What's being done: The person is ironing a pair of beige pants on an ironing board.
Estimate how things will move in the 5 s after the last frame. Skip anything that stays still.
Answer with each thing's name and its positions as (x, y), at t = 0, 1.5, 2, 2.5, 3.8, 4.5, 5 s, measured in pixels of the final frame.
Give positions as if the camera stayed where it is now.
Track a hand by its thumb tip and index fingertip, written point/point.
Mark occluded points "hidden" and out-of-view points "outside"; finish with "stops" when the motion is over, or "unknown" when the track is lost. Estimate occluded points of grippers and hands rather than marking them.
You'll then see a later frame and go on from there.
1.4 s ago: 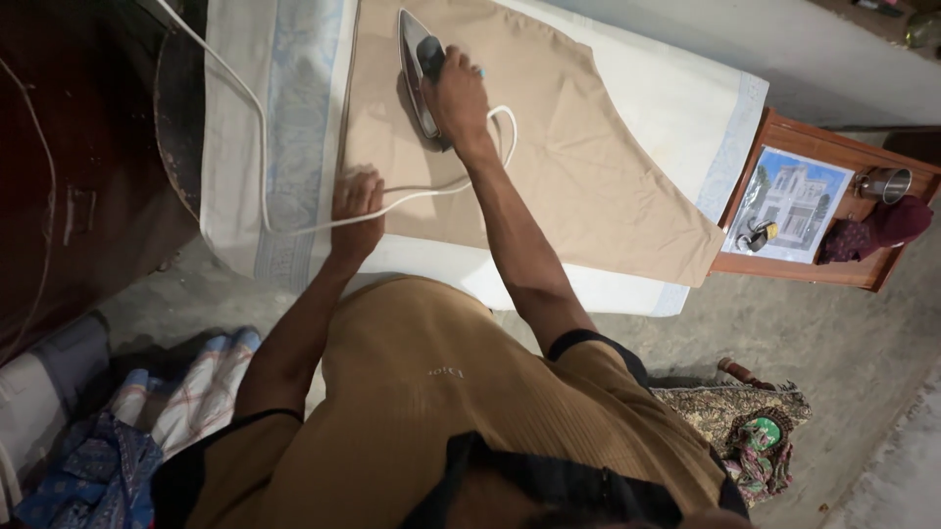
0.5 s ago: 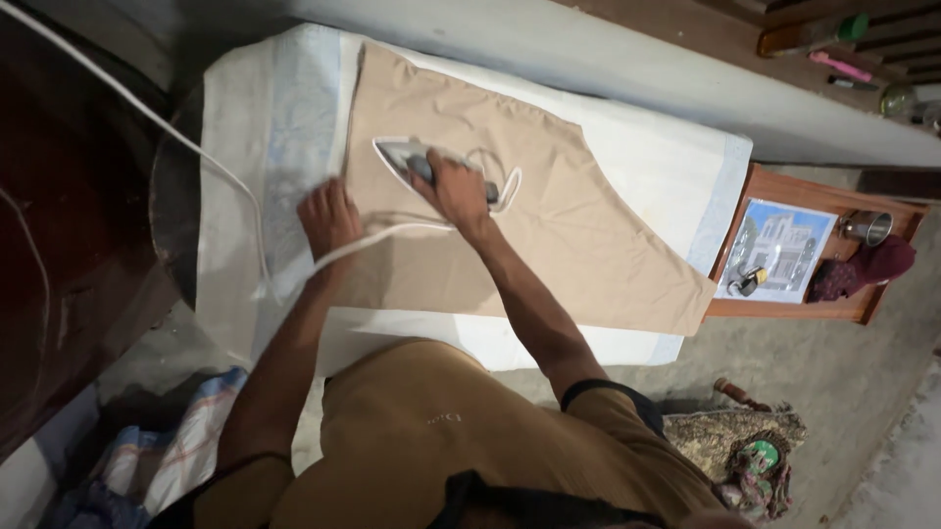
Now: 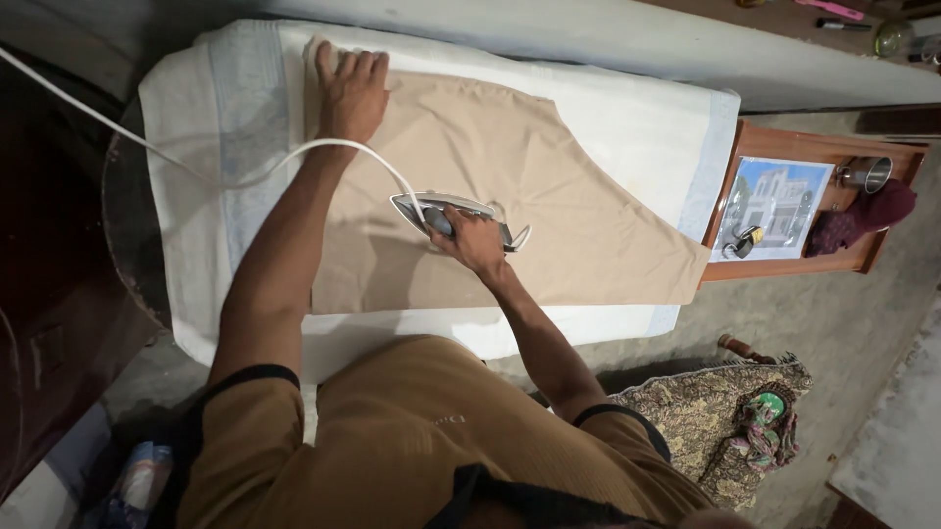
electric iron with white cord: (450, 220) (441, 201) (432, 150) (403, 136) (422, 109) (365, 246) (358, 151)
left hand: (389, 91)/(383, 55) (324, 78)/(313, 77) (334, 107)/(321, 97) (324, 150)/(325, 152) (319, 208)/(310, 223) (320, 281)/(305, 269) (324, 296)/(311, 267)
right hand: (430, 230)/(447, 214) (419, 205)/(429, 174) (410, 152)/(426, 132) (376, 131)/(398, 117) (394, 109)/(413, 82) (342, 265)/(349, 238) (339, 153)/(364, 153)

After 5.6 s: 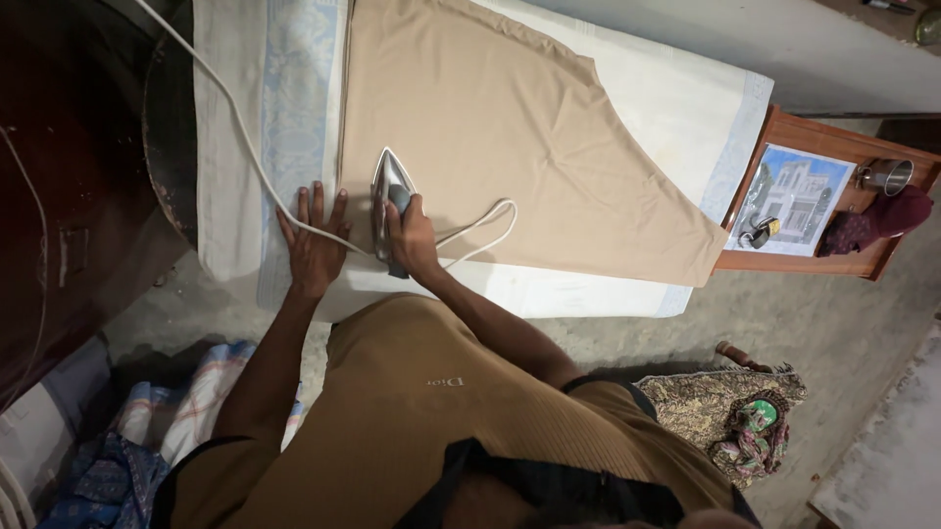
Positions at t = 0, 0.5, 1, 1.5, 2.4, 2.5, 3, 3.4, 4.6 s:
electric iron with white cord: (394, 209) (404, 98) (396, 242) (428, 191) (486, 209) (497, 216) (497, 216) (497, 216) (498, 256)
left hand: (350, 227)/(342, 192) (349, 229)/(341, 197) (351, 233)/(342, 202) (352, 236)/(345, 204) (400, 243)/(374, 200) (406, 242)/(402, 213) (382, 261)/(387, 257) (383, 179)/(385, 150) (386, 234)/(382, 202)
right hand: (388, 209)/(402, 205) (402, 82)/(420, 90) (391, 252)/(408, 243) (430, 202)/(449, 196) (488, 236)/(501, 213) (453, 276)/(466, 238) (538, 311)/(541, 305) (605, 212)/(641, 190) (478, 276)/(493, 253)

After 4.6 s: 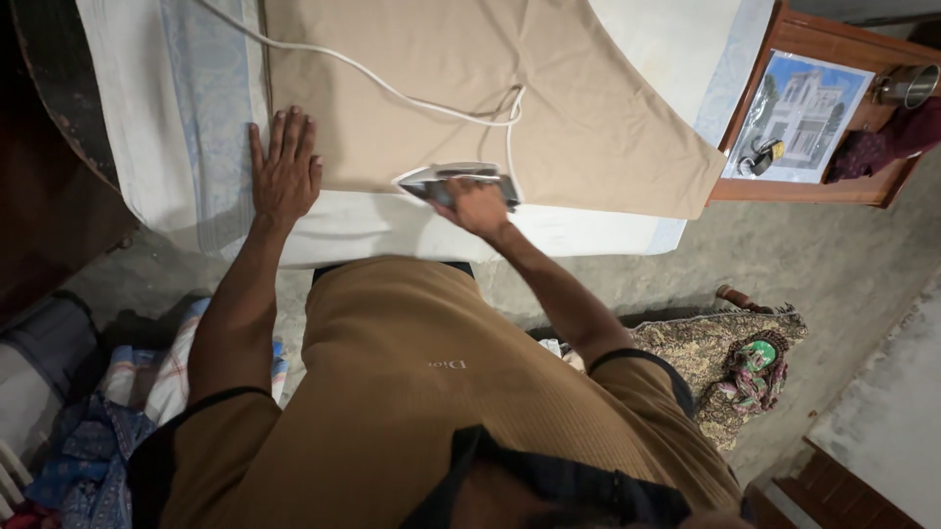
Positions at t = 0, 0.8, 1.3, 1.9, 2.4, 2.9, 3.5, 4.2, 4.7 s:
electric iron with white cord: (459, 185) (497, 201) (520, 159) (541, 171) (557, 202) (553, 200) (573, 101) (541, 29) (529, 64)
left hand: (320, 158)/(311, 119) (312, 166)/(298, 127) (432, 185)/(430, 144) (462, 191)/(444, 145) (462, 182)/(441, 150) (459, 182)/(443, 147) (463, 173)/(448, 138) (448, 76)/(432, 31) (433, 59)/(406, 12)
right hand: (433, 206)/(450, 180) (477, 217)/(494, 193) (509, 181)/(524, 151) (543, 186)/(563, 168) (554, 225)/(553, 196) (545, 222)/(547, 193) (569, 102)/(582, 85) (530, 24)/(546, 6) (512, 71)/(523, 36)

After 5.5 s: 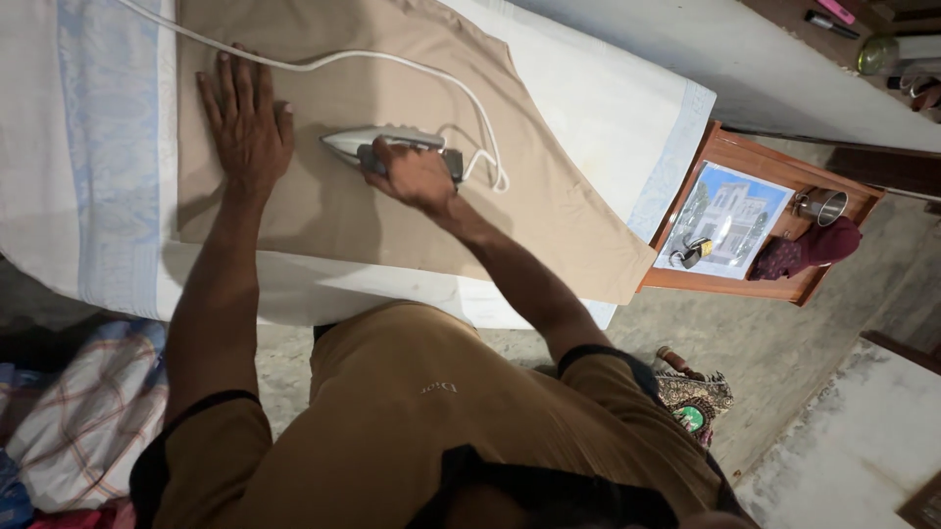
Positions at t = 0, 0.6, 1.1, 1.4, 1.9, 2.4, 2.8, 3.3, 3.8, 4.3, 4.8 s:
electric iron with white cord: (394, 153) (393, 101) (320, 58) (290, 50) (232, 54) (292, 172) (414, 179) (455, 198) (463, 201) (473, 152) (479, 144)
left hand: (296, 108)/(257, 57) (258, 109)/(209, 65) (205, 148)/(155, 106) (188, 149)/(147, 109) (170, 150)/(117, 112) (179, 151)/(129, 111) (197, 154)/(144, 120) (320, 174)/(282, 133) (401, 192)/(384, 142) stops
right hand: (365, 172)/(377, 141) (371, 95)/(393, 84) (279, 63)/(301, 24) (255, 37)/(289, 26) (192, 44)/(223, 22) (265, 188)/(289, 161) (400, 178)/(428, 170) (454, 202)/(472, 190) (462, 189)/(478, 200) (479, 133)/(491, 141) (483, 127)/(498, 133)

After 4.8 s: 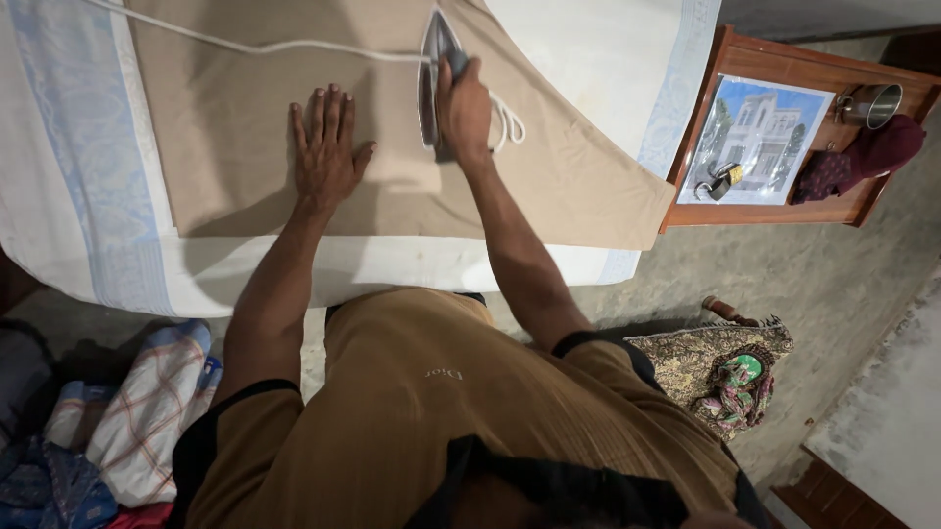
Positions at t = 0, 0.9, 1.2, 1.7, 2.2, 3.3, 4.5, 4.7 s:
electric iron with white cord: (445, 84) (432, 235) (465, 240) (437, 264) (470, 274) (425, 263) (262, 268) (298, 267)
left hand: (375, 145)/(347, 97) (298, 208)/(272, 170) (296, 210)/(271, 173) (309, 218)/(296, 195) (382, 243)/(378, 249) (313, 274)/(277, 246) (192, 287)/(159, 251) (188, 288)/(158, 253)
right hand: (445, 62)/(465, 69) (409, 266)/(420, 226) (446, 264)/(454, 235) (415, 285)/(426, 253) (450, 289)/(463, 265) (405, 281)/(417, 252) (233, 287)/(258, 256) (273, 286)/(291, 250)

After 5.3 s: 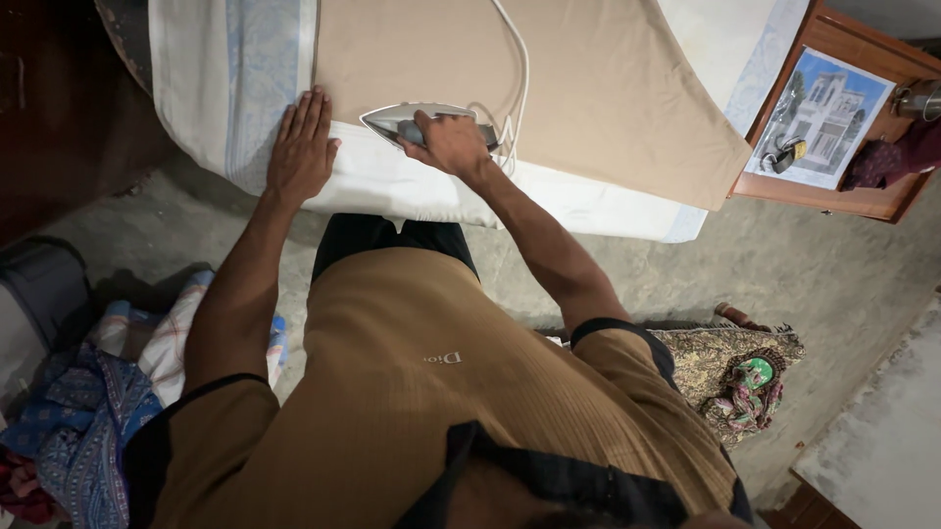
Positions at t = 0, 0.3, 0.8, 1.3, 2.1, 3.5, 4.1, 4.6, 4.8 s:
electric iron with white cord: (426, 129) (517, 145) (445, 128) (581, 169) (626, 174) (741, 71) outside outside outside
left hand: (341, 141)/(325, 97) (351, 145)/(328, 99) (351, 146)/(333, 99) (383, 146)/(350, 101) (549, 153)/(546, 116) (649, 54)/(651, 12) (616, 4)/outside (593, 3)/outside (585, 7)/outside
right hand: (407, 144)/(427, 124) (497, 153)/(514, 134) (419, 135)/(441, 117) (561, 172)/(579, 160) (624, 185)/(638, 160) (729, 64)/(738, 64) outside outside outside

